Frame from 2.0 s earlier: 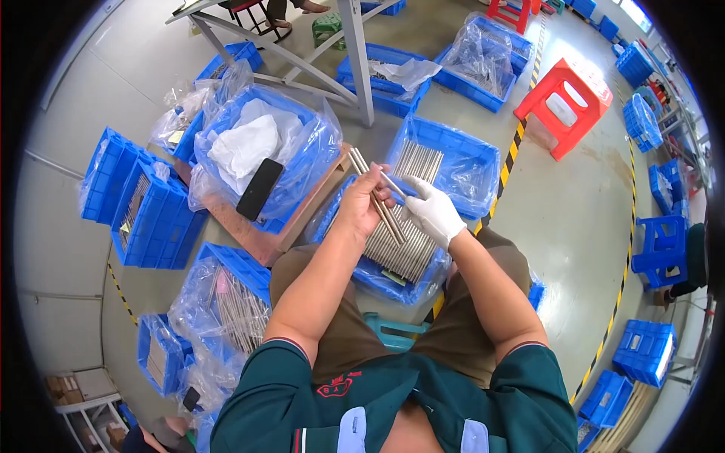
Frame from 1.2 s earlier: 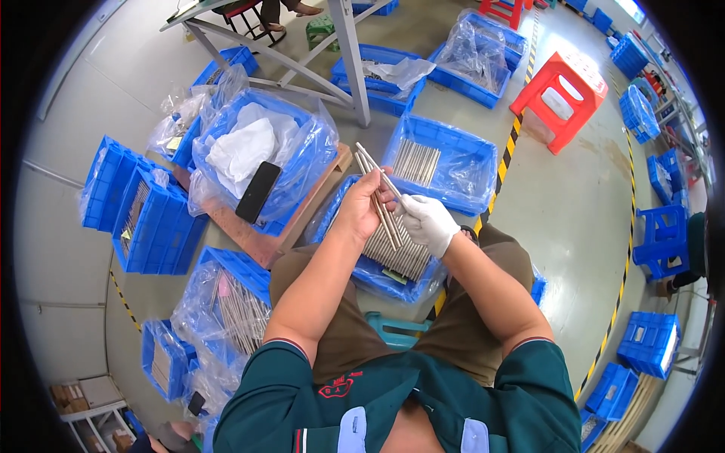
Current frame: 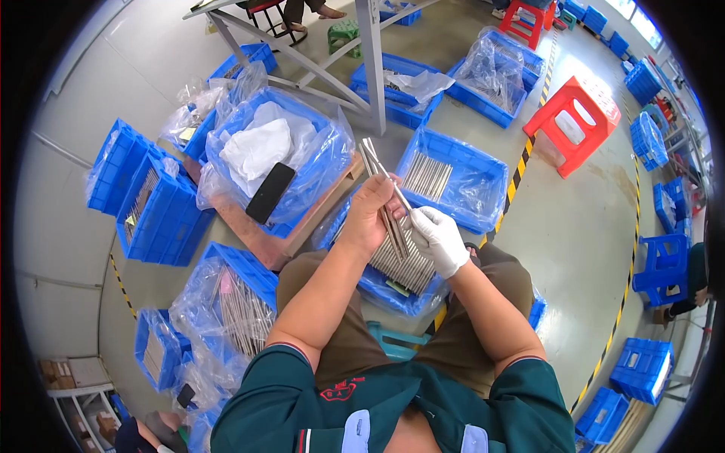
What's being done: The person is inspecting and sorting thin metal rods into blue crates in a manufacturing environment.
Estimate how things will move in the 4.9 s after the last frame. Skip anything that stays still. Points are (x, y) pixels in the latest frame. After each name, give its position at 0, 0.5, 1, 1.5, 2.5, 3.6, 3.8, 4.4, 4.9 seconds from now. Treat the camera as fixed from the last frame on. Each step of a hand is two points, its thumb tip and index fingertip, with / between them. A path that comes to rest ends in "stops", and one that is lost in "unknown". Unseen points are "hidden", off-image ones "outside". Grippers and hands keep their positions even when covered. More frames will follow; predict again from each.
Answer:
bunch of thin metal rods: (386, 202) (390, 201) (399, 208) (414, 240) (410, 249) (476, 189) (455, 178) (442, 189) (443, 184)
small metal ring gauge: hidden hidden hidden hidden hidden hidden (389, 233) (379, 219) (381, 223)
left hand: (383, 182)/(397, 178) (391, 188)/(407, 183) (403, 190)/(411, 203) (426, 218)/(430, 233) (417, 223)/(423, 239) (398, 231)/(404, 239) (386, 235)/(397, 235) (381, 214)/(388, 227) (382, 216)/(387, 233)
right hand: (414, 211)/(408, 226) (415, 210)/(408, 224) (416, 208)/(408, 226) (442, 175)/(437, 193) (483, 151)/(476, 173) (486, 170)/(482, 173) (462, 159)/(459, 163) (425, 184)/(430, 187) (428, 185)/(430, 186)

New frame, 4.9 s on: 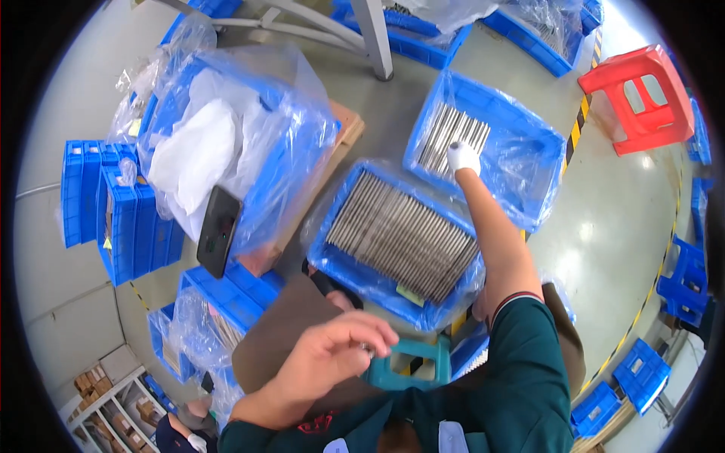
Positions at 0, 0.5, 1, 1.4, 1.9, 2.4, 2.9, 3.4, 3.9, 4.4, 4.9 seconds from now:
bunch of thin metal rods: hidden hidden hidden (393, 214) (418, 230) (431, 245) (459, 280) (447, 305) (451, 293) (452, 300) (522, 272)
small metal ring gauge: (368, 349) (315, 335) (258, 316) (248, 316) (261, 309) hidden hidden hidden hidden hidden hidden
left hand: (368, 356)/(381, 352) (308, 308)/(342, 307) (235, 311)/(275, 315) (227, 312)/(264, 315) (239, 304)/(277, 306) (302, 258)/(327, 265) (382, 257)/(416, 264) (299, 250)/(339, 251) (375, 293)/(411, 276) (385, 294)/(413, 292) (431, 329)/(438, 335)
right hand: (450, 146)/(452, 146) (446, 215)/(448, 212) (363, 216)/(398, 214) (386, 222)/(399, 218) (407, 224)/(410, 225) (449, 211)/(442, 212) (419, 313)/(412, 317) (439, 341)/(438, 329) (427, 336)/(424, 314) (422, 354)/(422, 335) (470, 309)/(471, 298)

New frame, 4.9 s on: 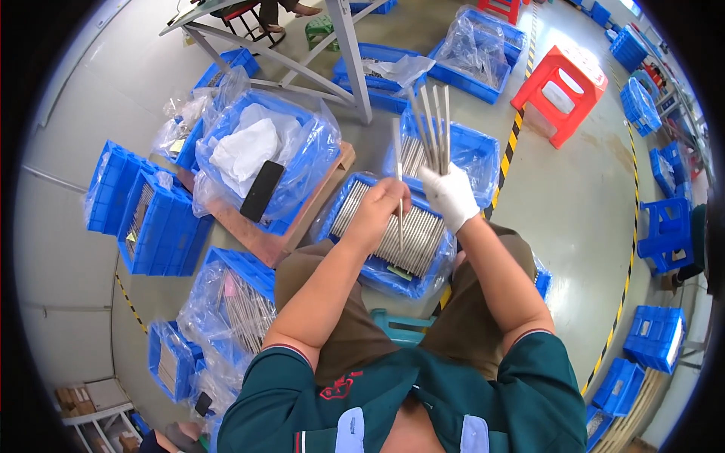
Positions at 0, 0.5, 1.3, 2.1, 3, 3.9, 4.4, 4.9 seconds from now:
bunch of thin metal rods: (435, 142) (508, 123) (422, 153) (412, 168) (444, 147) (408, 159) (416, 172) (409, 164)
left hand: (403, 185)/(410, 198) (423, 230)/(424, 246) (374, 176)/(383, 182) (361, 162)/(376, 163) (425, 204)/(426, 218) (413, 210)/(425, 222) (341, 157)/(356, 161) (378, 167)/(395, 169)
right hand: (419, 168)/(422, 174) (481, 131)/(483, 146) (424, 179)/(426, 189) (415, 195)/(416, 199) (431, 164)/(438, 176) (404, 186)/(409, 193) (418, 199)/(417, 200) (411, 189)/(411, 189)

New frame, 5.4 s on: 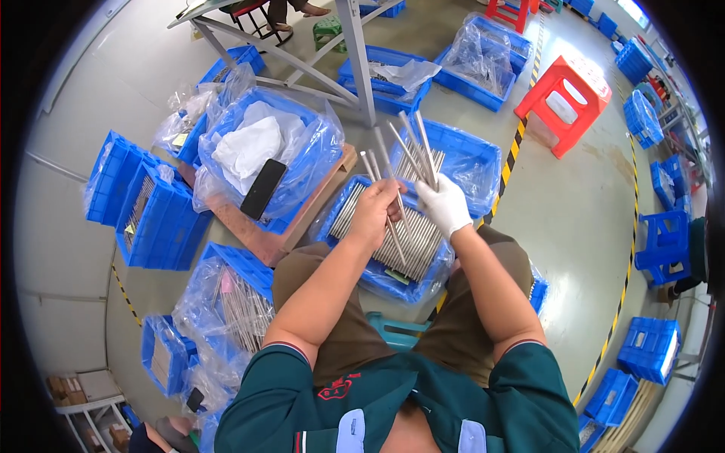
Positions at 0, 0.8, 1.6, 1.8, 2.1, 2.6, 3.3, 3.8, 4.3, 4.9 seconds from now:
bunch of thin metal rods: (419, 159) (419, 198) (384, 193) (382, 192) (390, 195) (390, 203) (405, 244) (393, 227) (362, 194) (384, 202)
left hand: (394, 183)/(402, 191) (397, 198)/(413, 213) (348, 160)/(363, 164) (353, 162)/(368, 164) (382, 172)/(395, 176) (393, 178)/(403, 188) (421, 220)/(425, 234) (401, 201)/(411, 212) (342, 158)/(357, 161) (380, 172)/(393, 175)
right hand: (418, 181)/(419, 184) (426, 173)/(427, 187) (413, 200)/(414, 214) (413, 202)/(416, 212) (409, 194)/(409, 197) (418, 176)/(419, 181) (472, 140)/(471, 156) (398, 184)/(407, 193) (412, 201)/(413, 215) (407, 193)/(403, 180)

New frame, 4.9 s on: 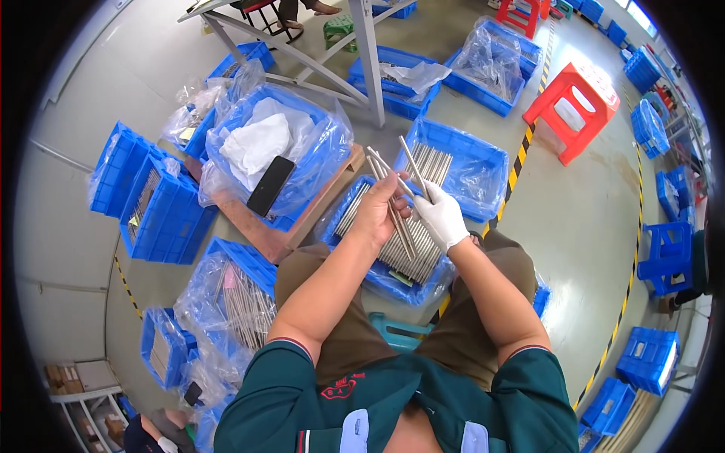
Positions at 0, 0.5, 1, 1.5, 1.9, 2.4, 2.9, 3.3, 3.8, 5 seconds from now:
bunch of thin metal rods: (393, 204) (402, 213) (419, 251) (411, 226) (371, 200) (379, 197) (391, 205) (402, 218) (410, 234) (412, 239)
left hand: (391, 174)/(404, 177) (413, 193)/(419, 203) (427, 234)/(431, 246) (404, 200)/(417, 212) (360, 164)/(374, 170) (364, 164)/(378, 166) (380, 171)/(394, 176) (405, 189)/(415, 194) (415, 204)/(420, 217) (421, 215)/(428, 231)
right hand: (416, 196)/(412, 183) (424, 175)/(426, 186) (481, 141)/(477, 156) (407, 189)/(416, 203) (427, 204)/(414, 200) (419, 214)/(411, 192) (415, 206)/(411, 183) (414, 202)/(410, 181) (409, 177)/(412, 194) (411, 201)/(421, 224)

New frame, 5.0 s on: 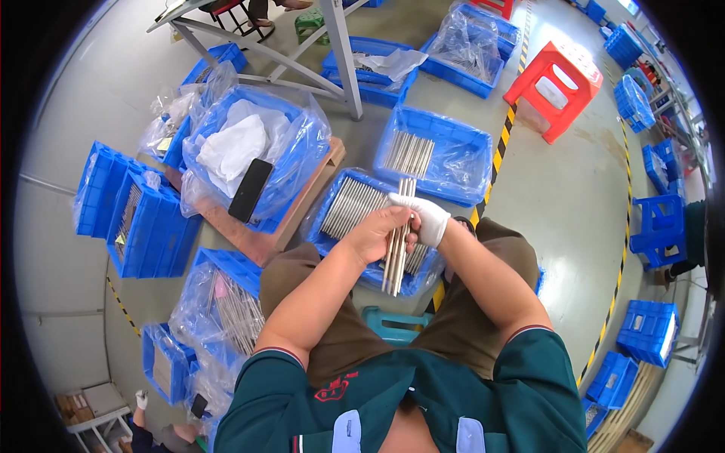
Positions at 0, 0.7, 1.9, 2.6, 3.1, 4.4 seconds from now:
bunch of thin metal rods: (399, 237) (457, 141) (431, 162) stops
left hand: (407, 208)/(415, 224) (372, 207)/(380, 212) (367, 198)/(377, 207) (331, 177)/(344, 184) (325, 180)/(341, 187) (357, 182)/(368, 191)
right hand: (395, 193)/(407, 216) (466, 128)/(462, 135) (434, 172)/(442, 174) (426, 253)/(425, 247) (412, 253)/(425, 255) (417, 247)/(416, 256)

